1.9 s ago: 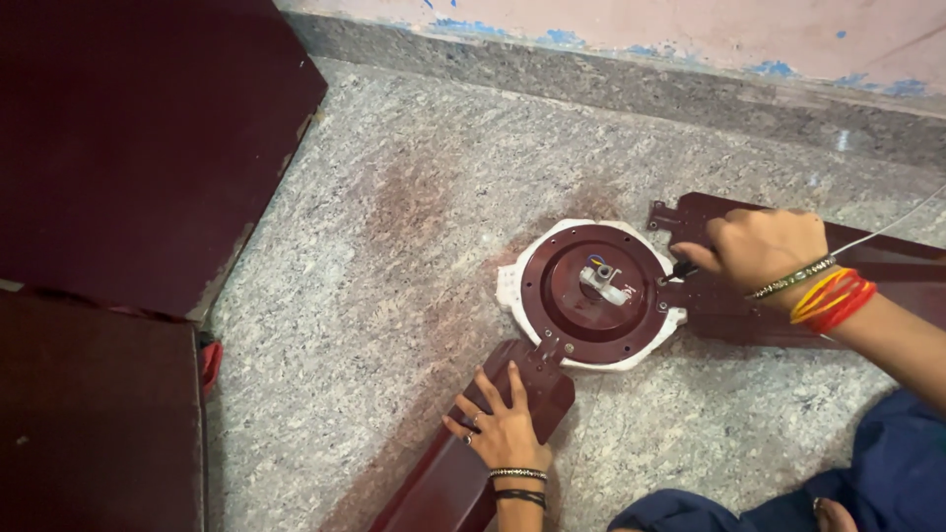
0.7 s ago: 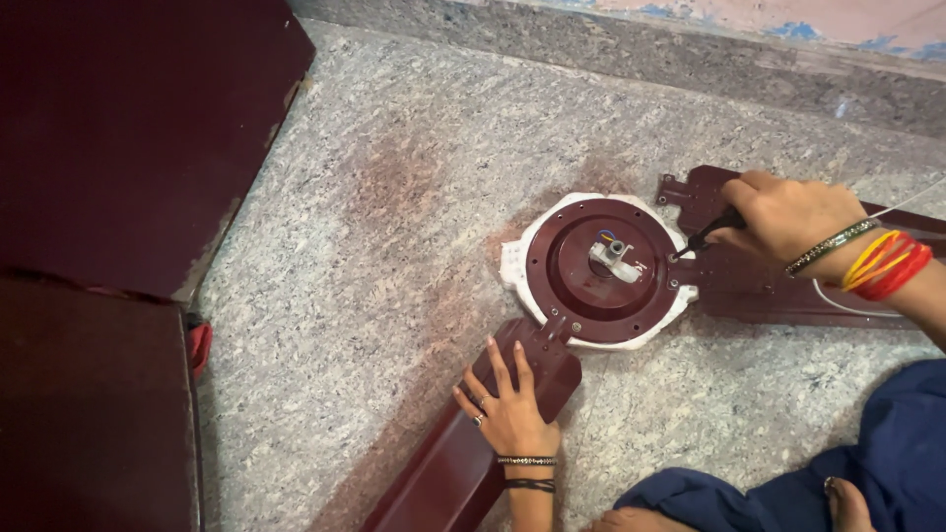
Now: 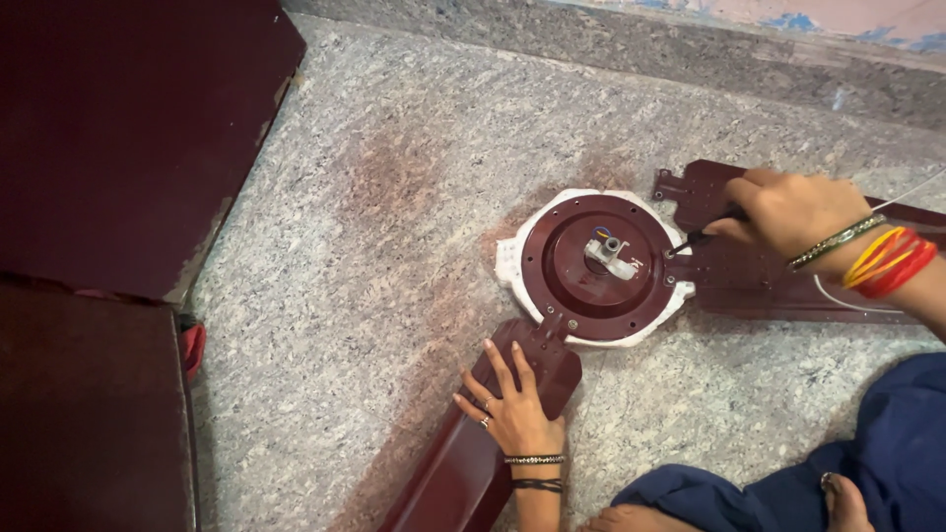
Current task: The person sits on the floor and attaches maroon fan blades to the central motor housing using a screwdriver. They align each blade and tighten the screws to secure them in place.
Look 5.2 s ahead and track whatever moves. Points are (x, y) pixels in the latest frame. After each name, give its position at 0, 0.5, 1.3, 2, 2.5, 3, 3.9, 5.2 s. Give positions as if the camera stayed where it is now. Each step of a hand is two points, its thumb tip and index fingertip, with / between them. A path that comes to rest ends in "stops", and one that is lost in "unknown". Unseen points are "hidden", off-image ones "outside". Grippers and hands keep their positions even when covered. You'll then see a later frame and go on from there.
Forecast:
left hand: (561, 421)/(515, 340) (562, 414)/(516, 338) (561, 415)/(517, 338) (560, 413)/(516, 338) (563, 416)/(513, 339) (608, 387)/(608, 333) stops
right hand: (710, 230)/(738, 202) (698, 229)/(727, 196) (700, 228)/(719, 180) (705, 236)/(730, 200) (709, 243)/(716, 202) (686, 226)/(710, 193) (701, 240)/(694, 211) (705, 234)/(728, 194)

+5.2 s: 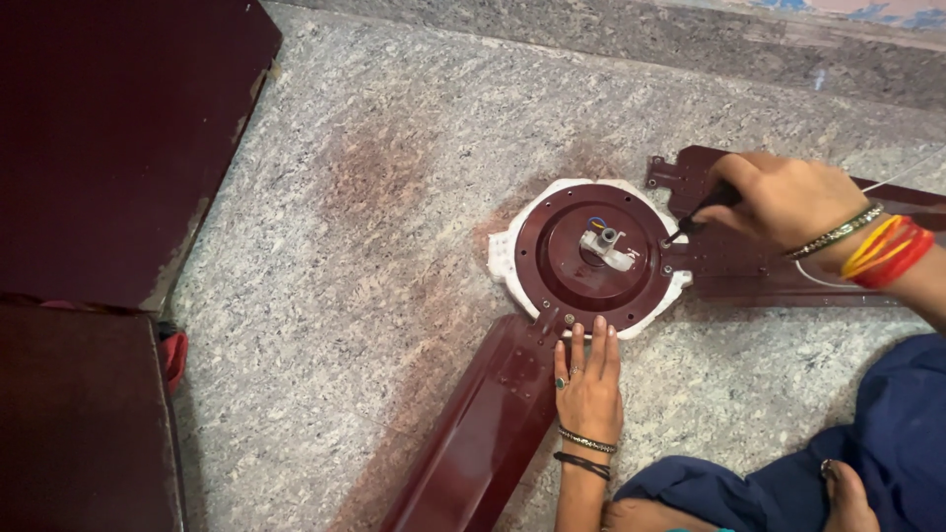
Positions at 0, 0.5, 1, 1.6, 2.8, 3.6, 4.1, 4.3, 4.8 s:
black-handled screwdriver: (702, 210) (700, 213) (703, 223) (698, 219) (705, 209) hidden hidden hidden (784, 208)
left hand: (604, 374)/(609, 327) (606, 373)/(611, 327) (606, 374)/(613, 328) (607, 375)/(613, 327) (608, 380)/(613, 328) (609, 377)/(613, 328) (610, 377)/(614, 328) (611, 379)/(614, 328) (585, 401)/(530, 337)
right hand: (703, 221)/(725, 179) (692, 223)/(720, 183) (708, 213)/(750, 185) (691, 212)/(734, 181) (683, 205)/(712, 190) (725, 334)/(683, 222) (742, 319)/(686, 225) (741, 318)/(685, 222) (760, 125)/(736, 156)

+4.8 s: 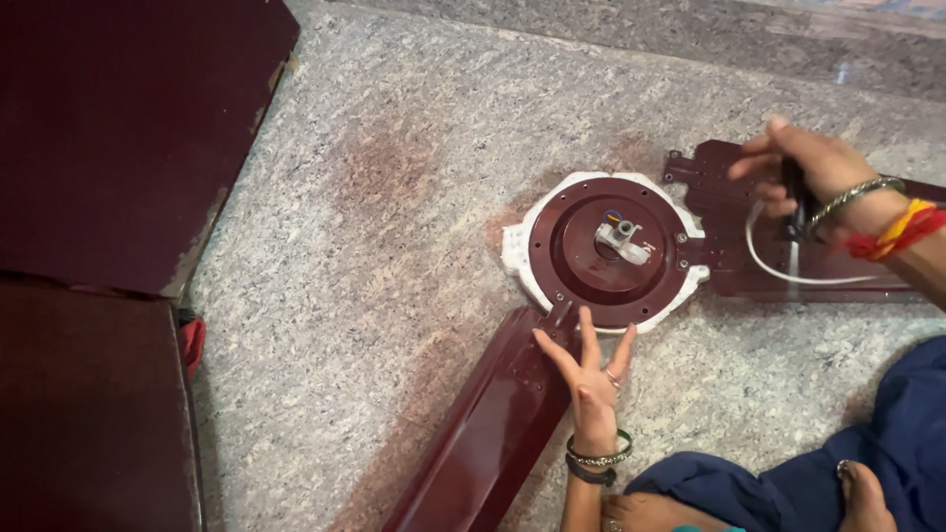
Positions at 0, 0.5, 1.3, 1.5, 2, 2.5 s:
black-handled screwdriver: (795, 204) (757, 181) (731, 206) (733, 204) (734, 198) (741, 194)
left hand: (594, 393)/(538, 330) (633, 378)/(640, 331) stops
right hand: (772, 121)/(748, 152) (744, 191)/(744, 172) (723, 229)/(722, 186) (723, 228)/(724, 185) (724, 219)/(728, 179) (730, 214)/(739, 172)

